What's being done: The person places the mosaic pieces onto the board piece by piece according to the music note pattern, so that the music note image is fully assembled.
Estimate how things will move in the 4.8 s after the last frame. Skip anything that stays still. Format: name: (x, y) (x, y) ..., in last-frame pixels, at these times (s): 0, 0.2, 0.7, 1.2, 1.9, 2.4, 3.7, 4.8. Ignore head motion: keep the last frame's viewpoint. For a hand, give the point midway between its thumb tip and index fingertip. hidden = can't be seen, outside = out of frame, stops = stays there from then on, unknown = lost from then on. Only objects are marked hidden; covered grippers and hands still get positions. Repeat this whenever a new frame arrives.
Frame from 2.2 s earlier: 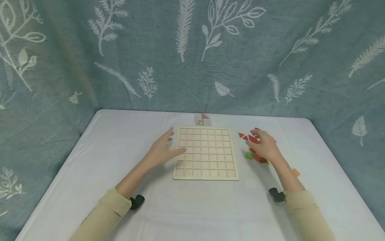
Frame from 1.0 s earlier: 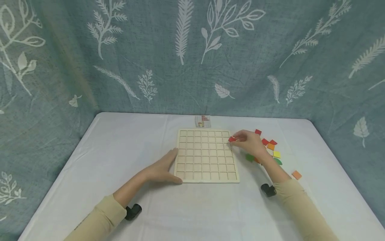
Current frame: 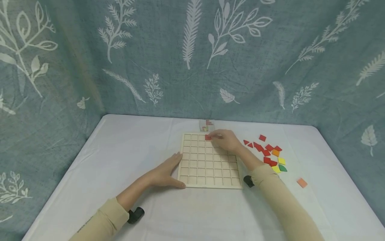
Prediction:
red triangle tile: (250, 145) (250, 145) (250, 145) (251, 144) (229, 138) (215, 136) (215, 138) (214, 141)
right hand: (203, 136) (214, 132) (244, 142) (243, 143) (222, 140) (208, 138) (208, 133) (249, 150)

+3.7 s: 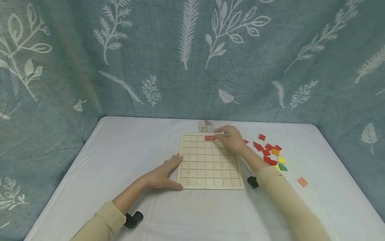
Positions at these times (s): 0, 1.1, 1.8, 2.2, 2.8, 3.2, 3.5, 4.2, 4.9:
red square tile: (259, 147) (258, 150) (214, 147) (208, 146) stops
red square tile: (266, 153) (266, 153) (266, 153) (266, 153) (266, 153) (266, 155) (266, 157) (241, 148) (214, 145)
right hand: (207, 133) (248, 150) (205, 146) (199, 146) (214, 140) (248, 148) (256, 155) (233, 149) (207, 145)

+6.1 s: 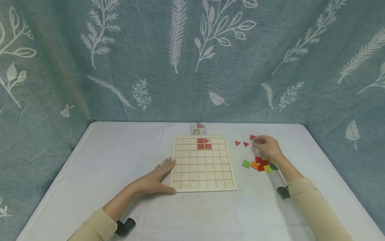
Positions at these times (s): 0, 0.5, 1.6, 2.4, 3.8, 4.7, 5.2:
red triangle tile: (246, 144) (245, 144) (215, 145) stops
red square tile: (253, 138) (253, 138) (253, 138) hidden (231, 137) (202, 152) (201, 152)
right hand: (243, 142) (236, 144) (206, 146) (236, 137) (224, 137) (196, 152) (195, 152)

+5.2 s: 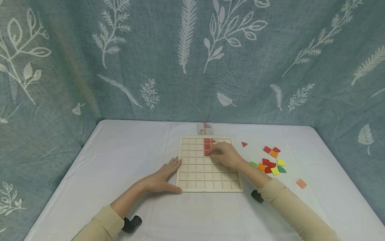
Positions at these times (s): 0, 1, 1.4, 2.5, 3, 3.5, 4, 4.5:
red square tile: (267, 149) (268, 151) (264, 150) (220, 153) (215, 154) stops
right hand: (201, 153) (258, 150) (255, 149) (213, 154) (208, 154) (209, 153) (240, 154) (257, 161)

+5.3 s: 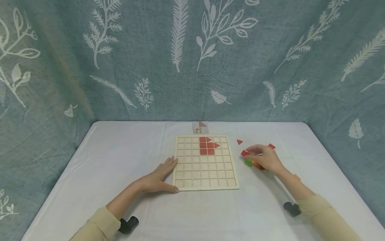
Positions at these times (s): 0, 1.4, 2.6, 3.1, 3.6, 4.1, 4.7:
red square tile: (245, 153) (218, 152) stops
red triangle tile: (239, 142) hidden (234, 143) (227, 150) stops
right hand: (236, 153) (215, 148) (225, 145) (217, 151) stops

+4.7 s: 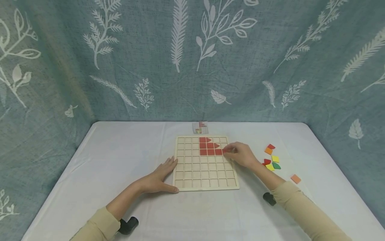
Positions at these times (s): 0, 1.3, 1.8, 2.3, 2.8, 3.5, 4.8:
orange square tile: (268, 151) (268, 150) (245, 149) (214, 157) (204, 159) stops
light green square tile: (249, 162) (249, 162) (249, 162) (249, 162) (249, 162) hidden (233, 159)
right hand: (216, 151) (259, 150) (238, 150) (207, 156) (198, 159) (215, 155) (225, 159)

